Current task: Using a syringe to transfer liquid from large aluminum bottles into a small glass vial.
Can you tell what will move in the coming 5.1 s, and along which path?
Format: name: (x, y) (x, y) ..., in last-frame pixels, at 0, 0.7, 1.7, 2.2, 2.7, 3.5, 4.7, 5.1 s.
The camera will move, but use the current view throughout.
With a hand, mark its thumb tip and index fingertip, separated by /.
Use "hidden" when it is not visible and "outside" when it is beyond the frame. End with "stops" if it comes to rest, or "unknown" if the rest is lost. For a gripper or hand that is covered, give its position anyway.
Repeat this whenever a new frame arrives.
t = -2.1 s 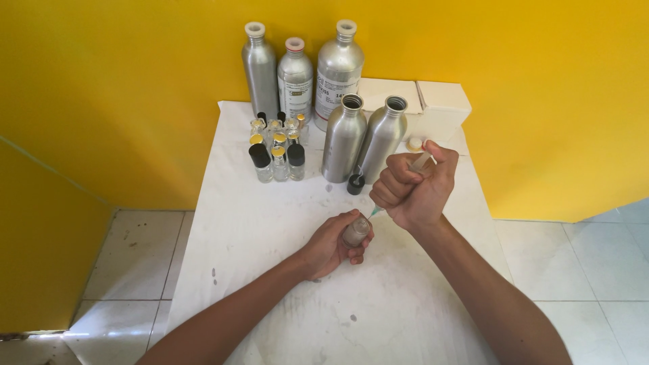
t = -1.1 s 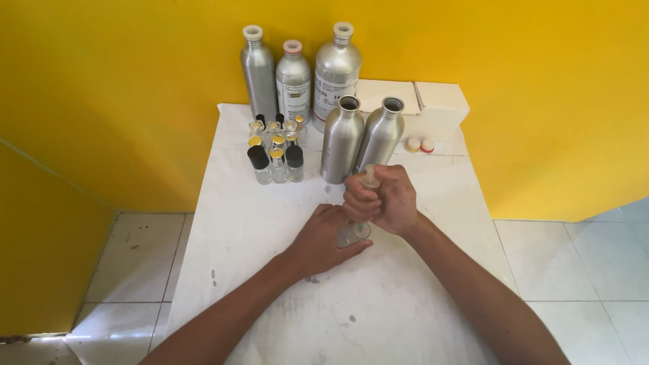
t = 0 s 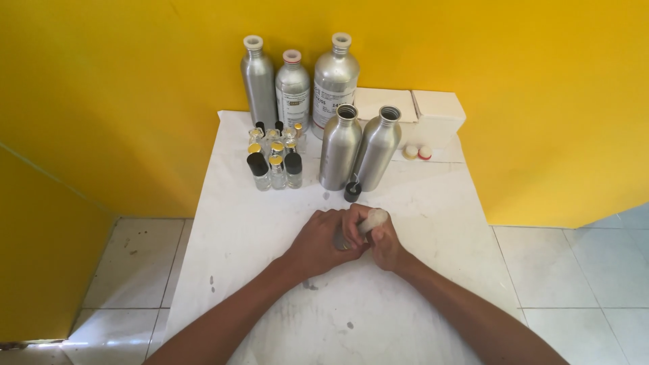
clear plastic syringe: (367, 225) (368, 212) (365, 213) (355, 215) (360, 219) (358, 227) stops
left hand: (368, 250)/(352, 230) (370, 248)/(352, 229) (371, 253)/(349, 226) (344, 243)/(339, 197) (358, 249)/(364, 215) (358, 243)/(350, 197) (360, 238)/(359, 220) (359, 239)/(357, 220)
right hand: (380, 226)/(355, 239) (363, 211)/(352, 232) (365, 224)/(355, 237) (347, 230)/(341, 243) (348, 230)/(342, 240) (340, 232)/(344, 235) (346, 242)/(352, 238) (343, 243)/(350, 237)

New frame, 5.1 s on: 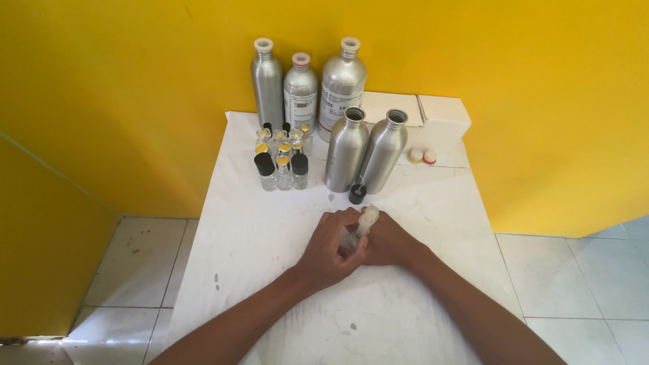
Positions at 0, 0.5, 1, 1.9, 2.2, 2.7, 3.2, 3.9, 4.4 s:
clear plastic syringe: (362, 227) (362, 226) (365, 226) (354, 229) (352, 224) (358, 195) (324, 65) (360, 70) (363, 74)
left hand: (366, 240)/(364, 221) (366, 241)/(364, 223) (370, 239)/(363, 219) (370, 241)/(359, 206) (365, 230)/(368, 204) (355, 186)/(374, 189) (315, 41)/(327, 41) (366, 39)/(378, 57) (363, 42)/(380, 57)

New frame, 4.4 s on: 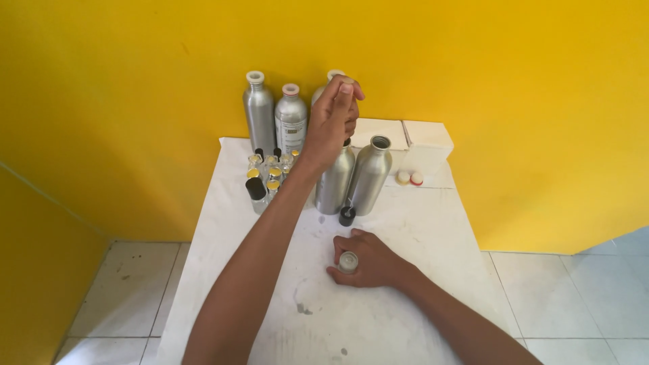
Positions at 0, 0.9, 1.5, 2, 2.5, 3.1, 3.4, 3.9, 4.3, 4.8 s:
clear plastic syringe: (347, 112) (343, 113) (339, 108) (341, 111) (342, 110) (342, 106) (333, 108) (304, 155) (313, 168) (317, 183)
left hand: (345, 84)/(362, 97) (343, 87)/(359, 99) (342, 80)/(359, 91) (343, 79)/(359, 89) (343, 82)/(361, 90) (341, 82)/(361, 90) (328, 85)/(351, 94) (284, 111)/(312, 145) (286, 128)/(310, 171) (293, 144)/(313, 187)
right hand: (330, 273)/(343, 261) (329, 272)/(343, 262) (333, 271)/(344, 262) (334, 271)/(346, 262) (333, 272)/(345, 262) (333, 272)/(345, 262) (330, 273)/(342, 262) (331, 271)/(342, 259) (331, 265)/(344, 257) (334, 260)/(350, 261)

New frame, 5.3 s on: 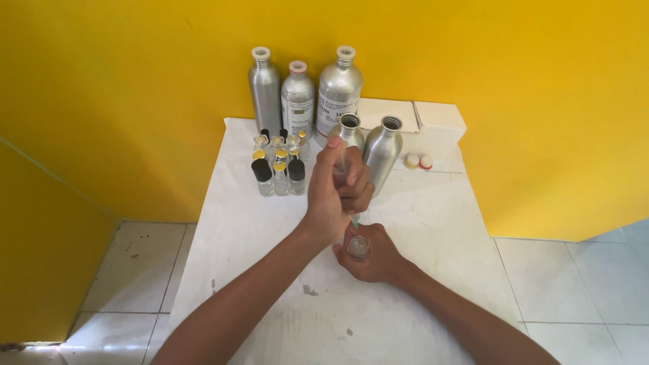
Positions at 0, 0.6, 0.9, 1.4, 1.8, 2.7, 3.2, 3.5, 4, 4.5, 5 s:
clear plastic syringe: (344, 180) (347, 189) (346, 193) (346, 197) (348, 195) (366, 179) (334, 121) (329, 46) (351, 82) (357, 87) (355, 90)
small open glass vial: (358, 248) (358, 251) (358, 252) (357, 253) (355, 249) (355, 247) (352, 249) (352, 250) (350, 250) stops
left hand: (329, 139)/(345, 184) (345, 153)/(348, 187) (344, 153)/(337, 185) (350, 163)/(337, 186) (352, 164)/(340, 185) (374, 155)/(391, 167) (325, 85)/(345, 98) (318, 12)/(338, 25) (357, 57)/(376, 62) (360, 62)/(373, 81) (358, 70)/(368, 87)
right hand: (337, 246)/(357, 254) (338, 248)/(357, 255) (338, 250)/(356, 256) (336, 253)/(351, 255) (336, 253)/(351, 253) (336, 252)/(341, 255) (333, 251)/(347, 252) (333, 252)/(349, 252) (333, 254)/(349, 252) (329, 259)/(344, 254) (330, 258)/(343, 254)

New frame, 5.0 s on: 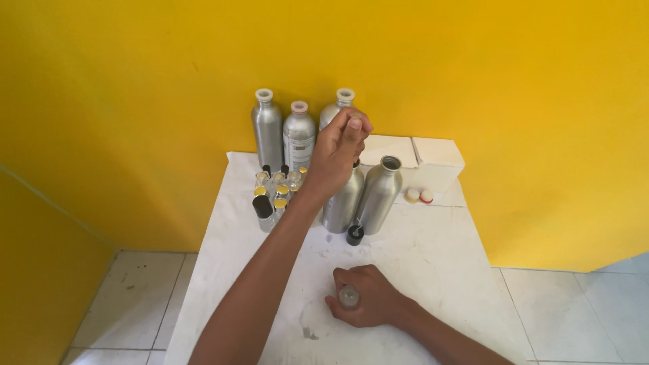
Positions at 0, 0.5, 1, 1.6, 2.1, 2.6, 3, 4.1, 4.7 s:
clear plastic syringe: (355, 138) (360, 144) (351, 143) (351, 139) (354, 132) (343, 129) (327, 169) (327, 207) (319, 198)
small open glass vial: (349, 297) (347, 298) (348, 299) (346, 303) (346, 301) (346, 299) (345, 296) (361, 276) (359, 278)
left hand: (358, 121)/(368, 134) (366, 128)/(374, 136) (354, 124)/(360, 130) (354, 115)/(364, 132) (355, 112)/(364, 128) (346, 114)/(361, 115) (328, 147)/(344, 159) (301, 163)/(319, 212) (285, 153)/(308, 201)
right hand: (332, 303)/(345, 298) (331, 304)/(345, 297) (333, 304)/(345, 298) (330, 305)/(343, 298) (329, 307)/(343, 300) (329, 305)/(343, 298) (329, 302)/(342, 296) (346, 269)/(349, 283) (363, 243)/(349, 279)

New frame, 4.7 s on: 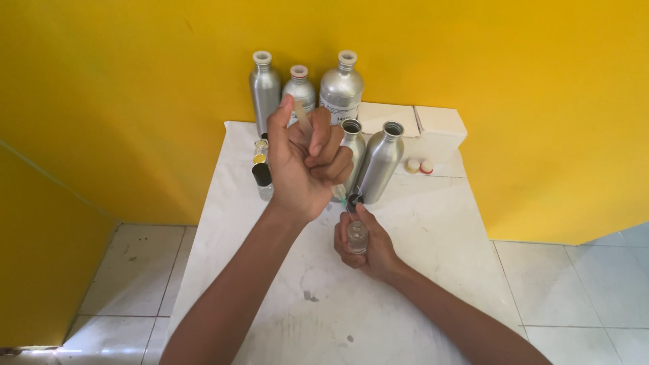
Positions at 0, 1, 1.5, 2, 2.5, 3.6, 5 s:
clear plastic syringe: (318, 148) (337, 156) (339, 165) (343, 176) (344, 179) (354, 181) (349, 83)
left hand: (283, 100)/(308, 152) (312, 109)/(329, 159) (325, 121)/(333, 166) (335, 131)/(326, 166) (336, 137)/(325, 164) (349, 144)/(358, 159) (350, 62)/(362, 73)

